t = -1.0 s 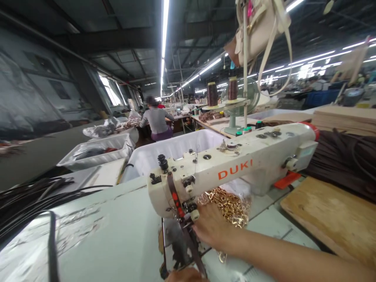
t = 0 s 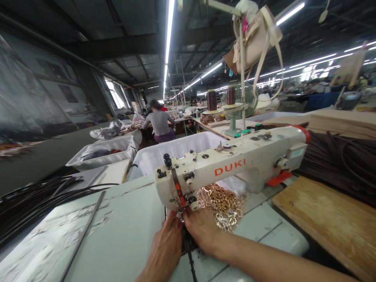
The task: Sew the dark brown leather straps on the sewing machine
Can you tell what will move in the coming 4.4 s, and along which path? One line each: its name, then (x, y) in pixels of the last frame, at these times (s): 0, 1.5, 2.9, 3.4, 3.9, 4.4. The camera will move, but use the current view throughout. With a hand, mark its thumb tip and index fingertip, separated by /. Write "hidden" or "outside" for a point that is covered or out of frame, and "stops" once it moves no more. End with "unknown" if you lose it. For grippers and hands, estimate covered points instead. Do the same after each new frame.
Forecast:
dark brown leather strap: (189, 249) (195, 261) (195, 254) (194, 253) (192, 247) (192, 251)
small metal thread snips: hidden hidden hidden hidden (246, 279) (251, 266)
left hand: (178, 226)/(184, 225) outside/(189, 231) outside/(187, 232) outside/(189, 234) (186, 275)/(190, 235) outside/(192, 235)
right hand: (190, 218)/(185, 217) (212, 272)/(196, 263) (232, 272)/(215, 266) unknown

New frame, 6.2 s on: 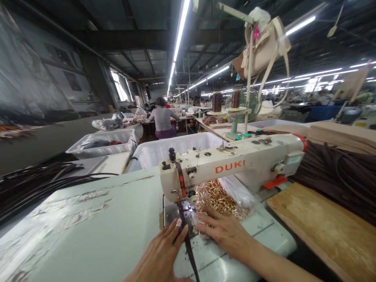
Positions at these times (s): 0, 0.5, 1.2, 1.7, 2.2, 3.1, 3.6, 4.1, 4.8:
dark brown leather strap: (189, 247) (190, 250) (189, 240) (187, 234) (186, 228) (180, 208) (179, 207) (175, 210) hidden
left hand: outside/(185, 227) outside/(186, 227) (184, 259)/(188, 230) (185, 238)/(187, 228) (189, 243)/(188, 226) (179, 206)/(179, 205) (179, 207)/(180, 207) (169, 212)/(178, 209) unknown
right hand: (205, 235)/(197, 228) (211, 228)/(200, 223) (198, 250)/(202, 241) (200, 244)/(201, 240) (199, 244)/(200, 240) (200, 238)/(200, 240) (200, 246)/(200, 239) stops

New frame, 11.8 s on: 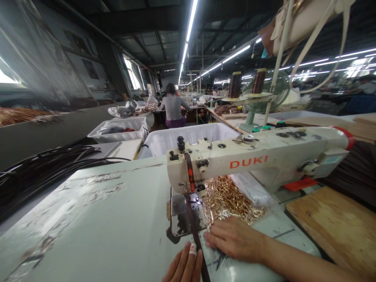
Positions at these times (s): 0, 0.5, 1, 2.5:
dark brown leather strap: hidden hidden (197, 233) (182, 206)

